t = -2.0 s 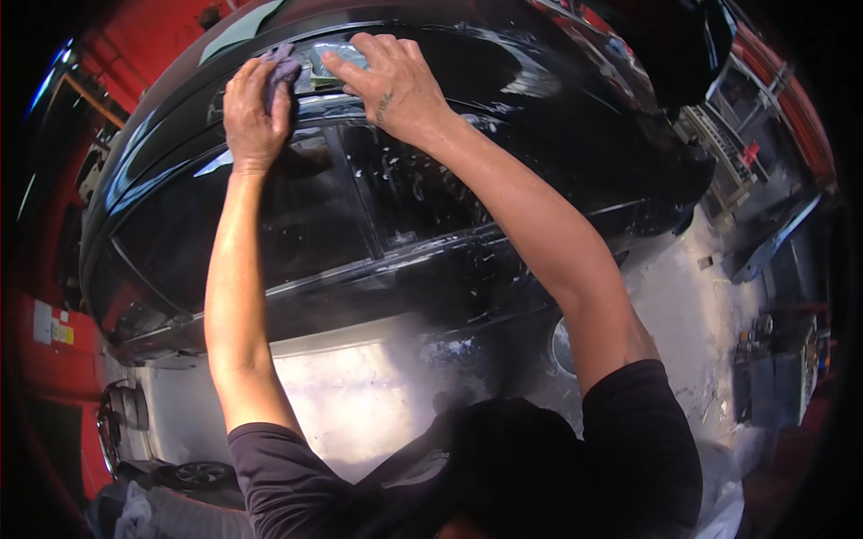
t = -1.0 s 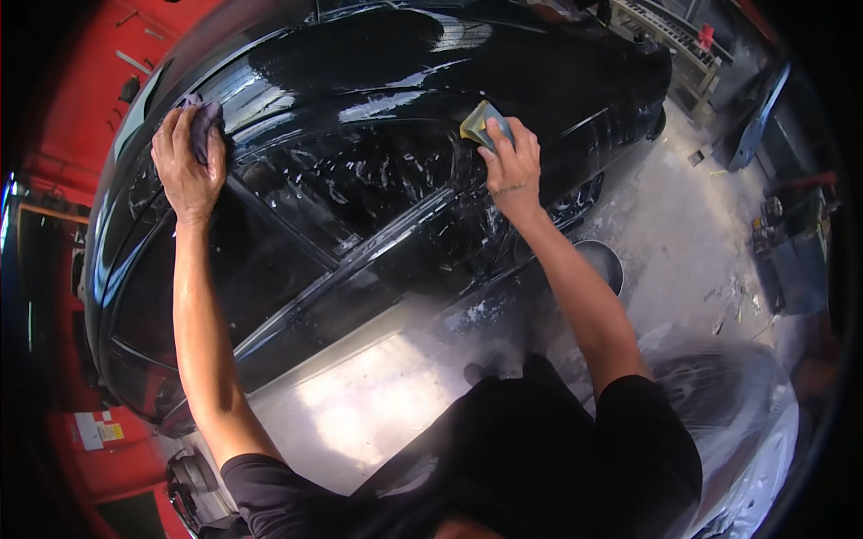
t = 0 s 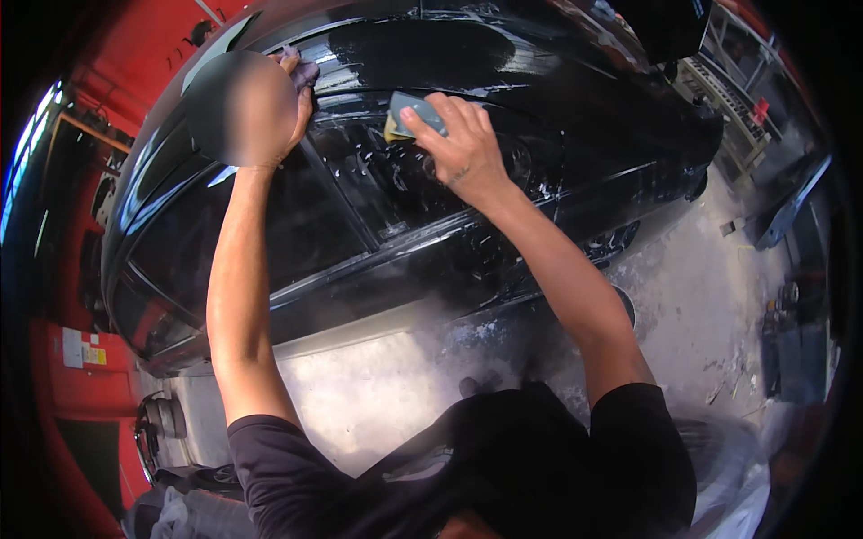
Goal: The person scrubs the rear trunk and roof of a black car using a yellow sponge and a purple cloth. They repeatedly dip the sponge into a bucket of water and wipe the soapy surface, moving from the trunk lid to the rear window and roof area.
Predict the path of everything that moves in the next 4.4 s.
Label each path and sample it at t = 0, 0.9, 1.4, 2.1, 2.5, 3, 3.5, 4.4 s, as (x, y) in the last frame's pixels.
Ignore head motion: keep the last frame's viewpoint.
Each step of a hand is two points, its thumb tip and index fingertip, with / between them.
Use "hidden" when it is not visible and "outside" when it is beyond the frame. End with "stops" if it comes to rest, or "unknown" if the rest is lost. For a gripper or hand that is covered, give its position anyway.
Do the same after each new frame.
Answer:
yellow and grey sponge block: (411, 117) (450, 112) (493, 124) (407, 128) (465, 121) (540, 152) (508, 123) (521, 197)
right hand: (437, 141)/(420, 112) (463, 137)/(443, 107) (488, 147)/(477, 117) (437, 148)/(419, 120) (474, 148)/(469, 119) (518, 163)/(538, 137) (502, 148)/(524, 124) (513, 195)/(542, 197)

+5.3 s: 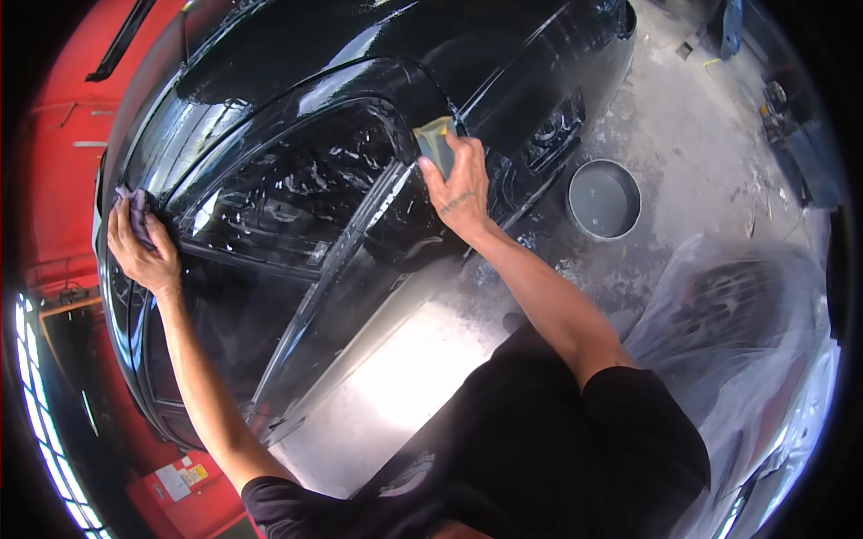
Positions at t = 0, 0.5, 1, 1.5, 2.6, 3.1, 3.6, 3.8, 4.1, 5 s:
purple cloth: (136, 214) (134, 215) (135, 218) (137, 211) (277, 202) (260, 208) (241, 216) (234, 219) (219, 226) (164, 212)
yellow and grey sponge block: (436, 144) (386, 83) (431, 100) (398, 81) (516, 197) (521, 216) (489, 120) (470, 99) (476, 106) (328, 114)
black rear car door: (305, 303) (305, 303) (305, 303) (305, 303) (305, 303) (311, 287) (308, 292) (309, 295) (297, 341) (304, 342)
left hand: (144, 211)/(121, 196) (143, 215)/(122, 198) (143, 216)/(122, 200) (145, 211)/(123, 194) (302, 229)/(301, 202) (458, 259)/(443, 216) (465, 266)/(448, 221) (463, 280)/(450, 235) (231, 246)/(209, 213) (168, 203)/(169, 191)
right hand: (418, 157)/(444, 128) (391, 118)/(404, 79) (425, 125)/(432, 88) (408, 113)/(407, 76) (511, 205)/(518, 177) (520, 230)/(525, 200) (484, 129)/(493, 97) (461, 100)/(473, 68) (463, 119)/(481, 83) (351, 149)/(335, 108)

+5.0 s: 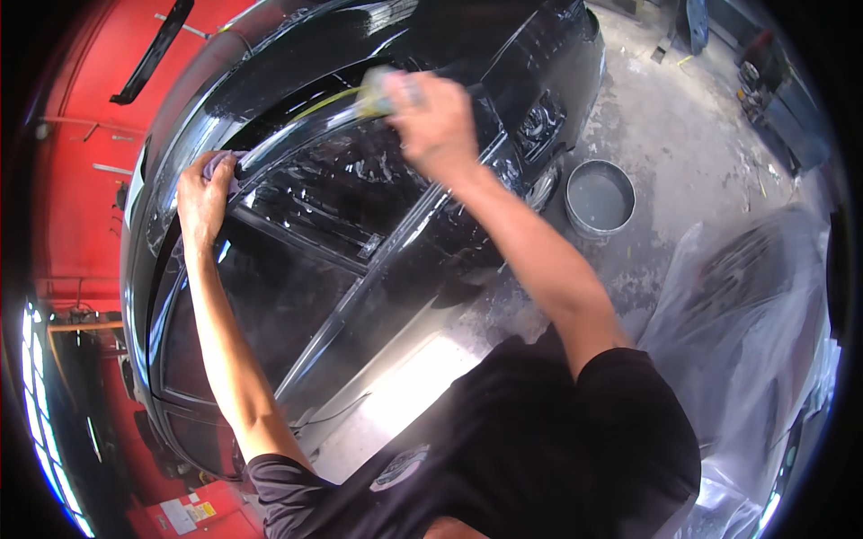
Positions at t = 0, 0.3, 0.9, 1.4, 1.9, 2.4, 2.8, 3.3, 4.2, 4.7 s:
purple cloth: (222, 168) (223, 155) (224, 161) (228, 154) (222, 153) (220, 150) (221, 148) (222, 147) stops
yellow and grey sponge block: (384, 92) (322, 104) (440, 88) (431, 77) (512, 80) (486, 116) (492, 121) (502, 140) (505, 129) (475, 173)
left hand: (232, 157)/(227, 155) (233, 146)/(226, 143) (228, 152)/(221, 150) (231, 146)/(224, 143) (228, 143)/(220, 138) stops
right hand: (398, 123)/(392, 85) (353, 129)/(338, 93) (431, 111)/(426, 76) (427, 102)/(440, 64) (493, 90)/(526, 72) (468, 123)/(508, 116) (476, 123)/(509, 121) (506, 157)/(510, 124) (496, 148)/(494, 121) (472, 186)/(468, 159)

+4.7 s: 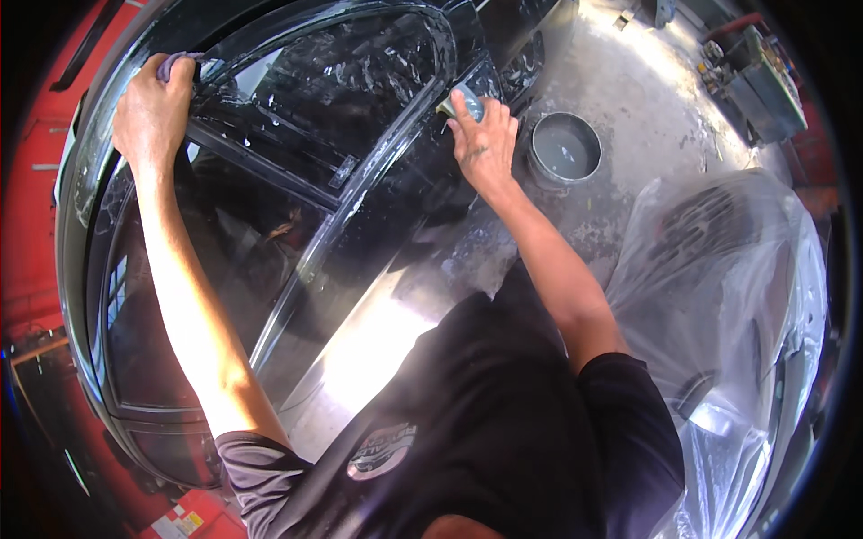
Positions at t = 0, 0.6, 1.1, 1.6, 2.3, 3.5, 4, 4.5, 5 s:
purple cloth: (175, 65) (178, 59) (170, 73) (164, 82) (156, 88) (152, 93) (158, 88) (162, 76) (158, 84)
yellow and grey sponge block: (461, 104) (461, 95) (477, 78) (469, 55) (456, 28) (453, 18) (457, 65) (478, 46) (461, 57)
left hand: (182, 58)/(167, 58) (183, 56)/(168, 55) (179, 64)/(162, 64) (175, 70)/(158, 73) (173, 68)/(158, 72) (167, 77)/(151, 80) (170, 69)/(154, 71) (177, 61)/(159, 65) (172, 68)/(157, 73)
right hand: (457, 118)/(455, 89) (449, 120)/(448, 88) (468, 95)/(473, 64) (453, 70)/(479, 48) (443, 37)/(473, 18) (435, 32)/(467, 7) (446, 72)/(479, 57) (463, 45)/(491, 52) (448, 56)/(479, 50)

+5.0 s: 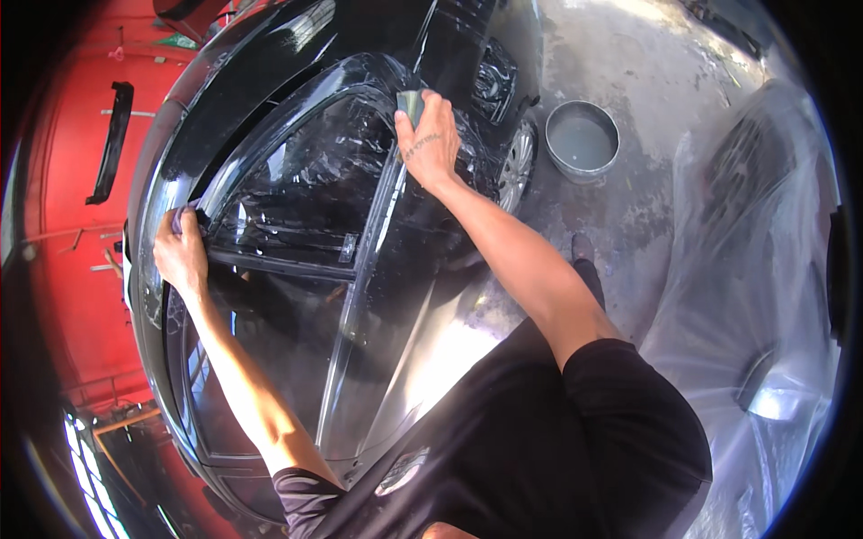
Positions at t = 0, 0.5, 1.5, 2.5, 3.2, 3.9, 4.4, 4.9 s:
purple cloth: (182, 220) (181, 221) (196, 223) (181, 249) (188, 372) (205, 335) (329, 263) (234, 317)
yellow and grey sponge block: (411, 109) (382, 67) (294, 118) (241, 162) (411, 163) (385, 159) (290, 128) (280, 137)
black rear car door: (347, 307) (347, 308) (351, 307) (342, 327) (408, 335) (364, 345) (343, 320) (338, 326)
left hand: (186, 208)/(178, 210) (186, 209)/(178, 210) (184, 219)/(187, 218) (176, 251)/(176, 249) (180, 384)/(168, 384) (223, 343)/(196, 346) (327, 268)/(312, 264) (221, 323)/(217, 321)
right hand: (399, 114)/(425, 94) (373, 85)/(387, 53) (323, 126)/(281, 118) (269, 165)/(225, 158) (440, 183)/(380, 152) (415, 169)/(364, 153) (308, 128)/(272, 118) (296, 138)/(266, 129)

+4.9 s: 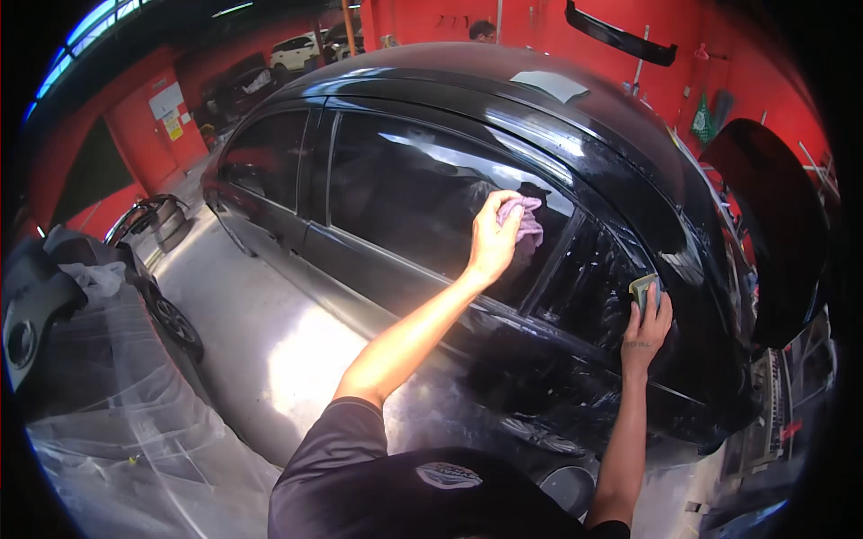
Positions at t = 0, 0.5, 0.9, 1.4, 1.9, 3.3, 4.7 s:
purple cloth: (520, 222) (531, 130) (549, 129) (511, 93) (512, 92) (499, 87) (482, 84)
yellow and grey sponge block: (645, 294) (652, 293) (674, 233) (666, 232) (669, 210) (574, 135) (535, 108)
black rear car door: (475, 299) (493, 301) stops
left hand: (519, 208)/(519, 201) (553, 136)/(552, 118) (543, 142)/(560, 133) (515, 98)/(513, 79) (512, 93)/(508, 81) (494, 82)/(492, 73) (482, 80)/(478, 74)
right hand: (640, 306)/(654, 285) (644, 306)/(662, 286) (665, 246)/(679, 221) (658, 248)/(666, 217) (666, 227)/(671, 197) (576, 152)/(573, 124) (533, 116)/(532, 94)

